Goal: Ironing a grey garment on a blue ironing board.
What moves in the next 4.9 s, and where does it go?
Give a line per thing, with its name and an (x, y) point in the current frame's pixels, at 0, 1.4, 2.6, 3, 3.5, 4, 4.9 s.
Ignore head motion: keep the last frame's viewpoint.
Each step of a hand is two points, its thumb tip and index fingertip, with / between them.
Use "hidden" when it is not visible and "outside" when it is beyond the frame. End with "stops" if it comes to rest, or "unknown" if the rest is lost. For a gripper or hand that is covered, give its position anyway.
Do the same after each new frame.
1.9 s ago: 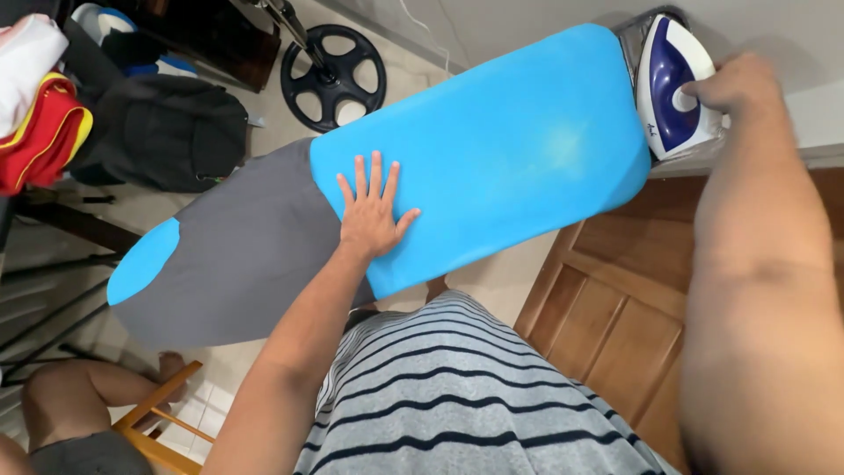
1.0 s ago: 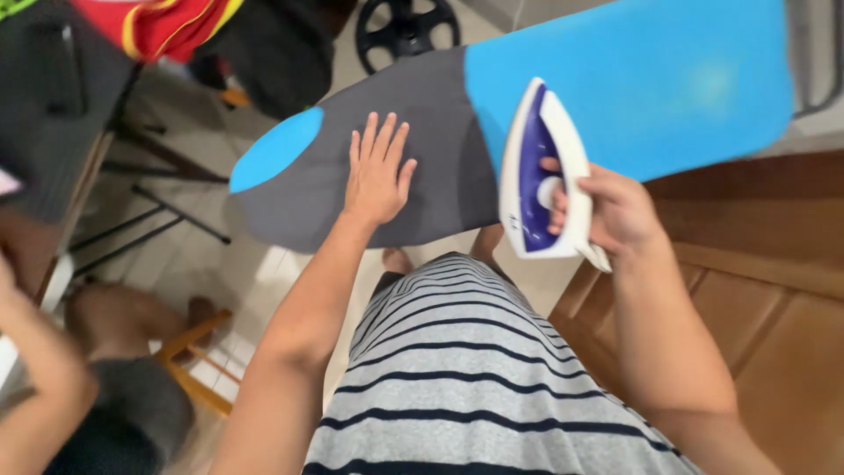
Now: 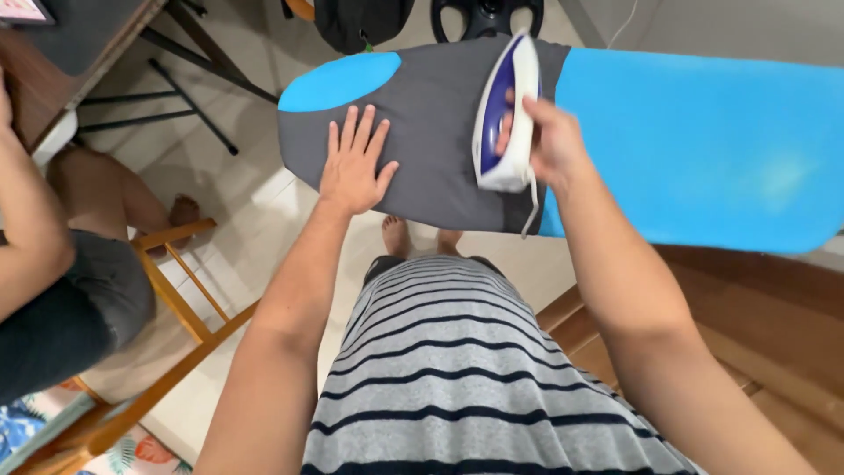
white and purple iron: (506, 116) (410, 173) (419, 102) (499, 114) (515, 126) (530, 131) (509, 97)
white iron power cord: (533, 205) hidden (491, 199) (556, 234) (564, 198) (573, 200) (576, 220)
left hand: (395, 169)/(384, 123) (336, 149)/(323, 112) (503, 256)/(515, 247) (516, 303)/(542, 285) (521, 243)/(511, 240) (562, 252)/(547, 238) (592, 287)/(606, 280)
right hand: (529, 98)/(508, 98) (423, 157)/(407, 154) (426, 71)/(411, 77) (522, 85)/(500, 88) (539, 91)/(511, 95) (558, 89)/(529, 95) (535, 44)/(511, 60)

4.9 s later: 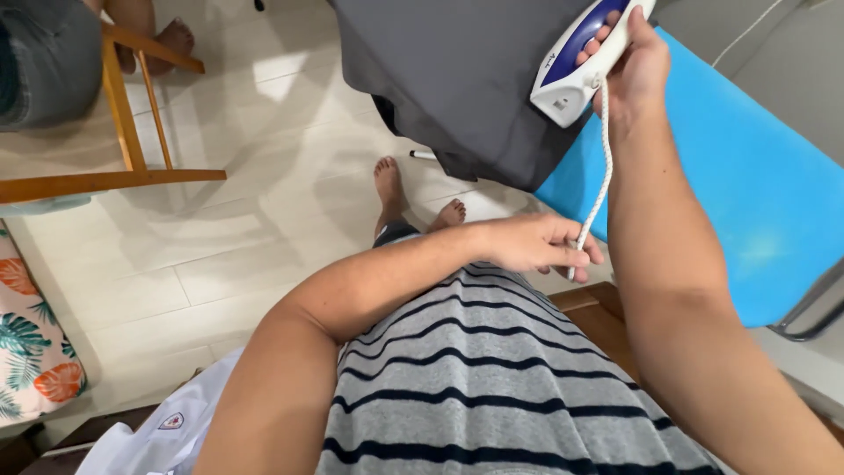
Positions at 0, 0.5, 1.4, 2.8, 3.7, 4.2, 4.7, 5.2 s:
white and purple iron: (588, 55) (602, 49) (533, 24) outside outside outside (429, 33) (482, 14)
white iron power cord: (601, 191) (604, 176) (594, 138) (521, 81) (494, 89) (517, 93) (538, 100) (563, 108)
left hand: (586, 259)/(597, 264) (584, 221)/(591, 235) (550, 203)/(553, 218) (507, 159)/(509, 164) (508, 153)/(510, 161) (515, 160)/(517, 168) (522, 166)/(525, 175) (533, 173)/(536, 184)
right hand: (643, 8)/(611, 16) (647, 16)/(617, 22) (567, 3)/(542, 4) outside outside outside (436, 12)/(420, 14) outside

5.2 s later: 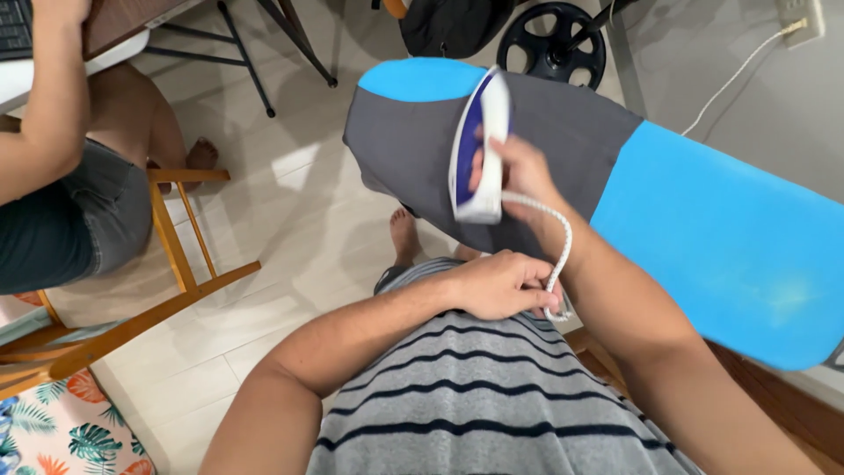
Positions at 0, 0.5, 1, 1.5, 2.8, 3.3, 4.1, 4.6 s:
white and purple iron: (480, 148) (544, 131) (596, 155) (617, 172) (414, 137) (371, 127) (435, 143) (478, 180)
white iron power cord: (568, 237) (585, 245) (619, 267) (654, 276) (504, 231) (473, 225) (518, 237) (562, 253)
left hand: (552, 300)/(556, 303) (566, 306)/(568, 310) (586, 324)/(583, 329) (608, 321)/(607, 327) (518, 294)/(519, 291) (499, 277)/(504, 280) (526, 296)/(530, 299) (553, 307)/(557, 310)
right hand: (490, 137)/(474, 134) (555, 113)/(536, 111) (613, 137)/(593, 132) (631, 159)/(609, 152) (432, 109)/(417, 111) (379, 105)/(374, 113) (454, 115)/(440, 116) (485, 165)/(470, 162)

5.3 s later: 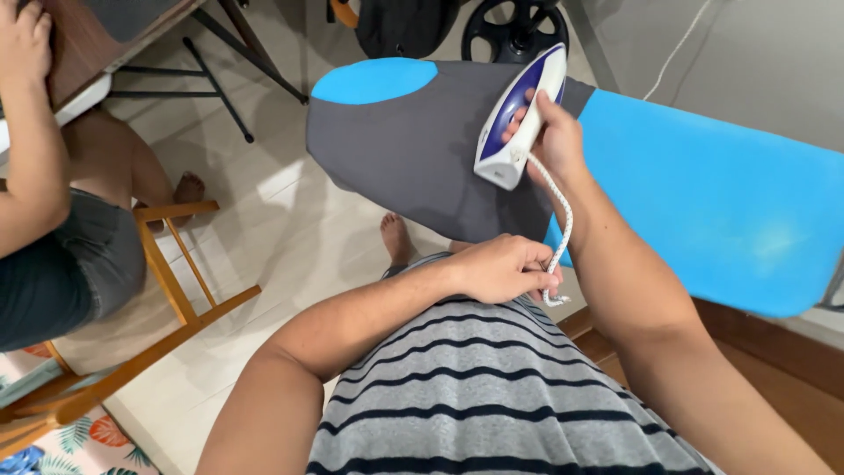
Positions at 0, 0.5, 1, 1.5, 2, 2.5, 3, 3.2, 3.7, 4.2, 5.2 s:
white and purple iron: (521, 119) (551, 143) (555, 159) (727, 311) outside outside outside stops
grey buttoned vest: (446, 148) (446, 148) (446, 148) (446, 148) (446, 148) (446, 148) (446, 148) (446, 148) (428, 146) (439, 136) (449, 146)
white iron power cord: (568, 224) (595, 244) (612, 272) (721, 402) hidden hidden hidden hidden hidden hidden hidden
left hand: (553, 280)/(554, 286) (565, 295)/(565, 301) (570, 318)/(568, 320) (618, 334)/(626, 324) (735, 281)/(738, 258) (675, 227)/(671, 200) (429, 113)/(426, 86) (362, 117)/(361, 91) (304, 101)/(291, 107) (314, 194)/(300, 191) (384, 63)/(382, 59)
right hand: (546, 94)/(527, 97) (575, 121)/(555, 119) (566, 149)/(546, 147) (718, 316)/(719, 308) outside outside (632, 190)/(644, 181) (567, 180)/(589, 171) (513, 156)/(521, 161) (523, 243)/(531, 244) (549, 82)/(554, 84)

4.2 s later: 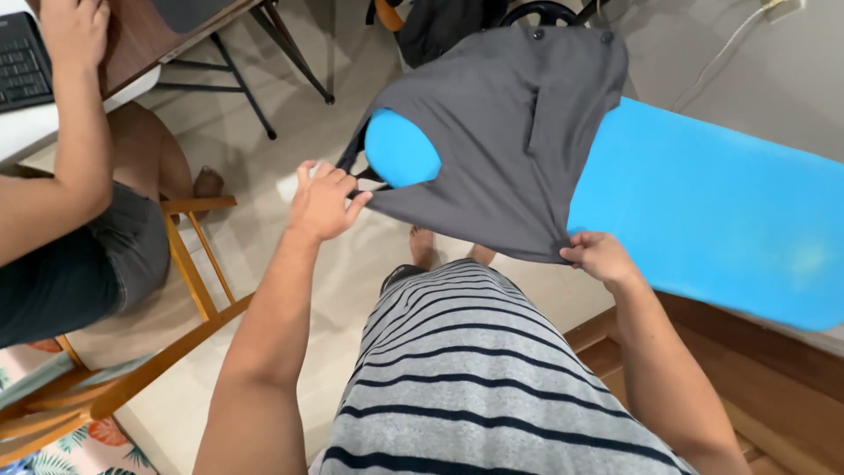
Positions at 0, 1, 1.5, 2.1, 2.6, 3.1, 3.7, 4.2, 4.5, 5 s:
grey buttoned vest: (494, 142) (501, 153) (502, 155) (541, 191) (544, 187) (507, 170) (517, 168) (520, 160) (513, 156) (529, 165)
left hand: (367, 196)/(352, 192) (437, 69)/(434, 66) (438, 68)/(425, 69) (398, 173)/(380, 175) (368, 135)/(368, 146) (356, 96)/(346, 89) (426, 235)/(421, 233) (436, 217)/(432, 217) (514, 271)/(493, 273) (556, 279)/(542, 283)
right hand: (563, 251)/(570, 253) (602, 95)/(605, 98) (583, 111)/(591, 97) (718, 195)/(732, 196) (736, 169)/(747, 156) (654, 138)/(656, 137) (635, 127)/(642, 127) (620, 119)/(634, 122) (624, 129)/(642, 127) (620, 152)/(618, 148)

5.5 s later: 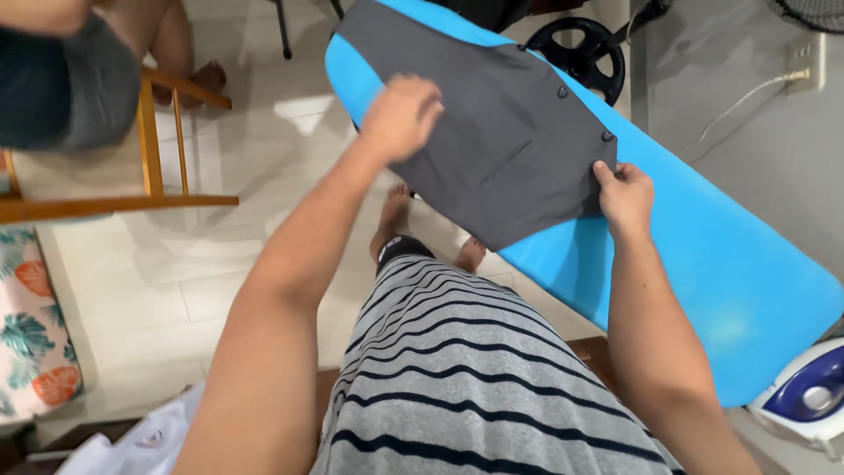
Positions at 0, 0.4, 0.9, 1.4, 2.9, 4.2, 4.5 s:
left hand: (439, 112)/(435, 102) (453, 66)/(445, 56) (493, 55)/(475, 42) (364, 11)/(353, 17) (376, 14)/(376, 11) (433, 128)/(460, 84) (440, 112)/(464, 60)
right hand: (598, 163)/(602, 176) (605, 160)/(617, 172) (612, 155)/(620, 170) (555, 208)/(557, 221) (599, 176)/(606, 187) (483, 166)/(537, 141) (486, 198)/(542, 179)

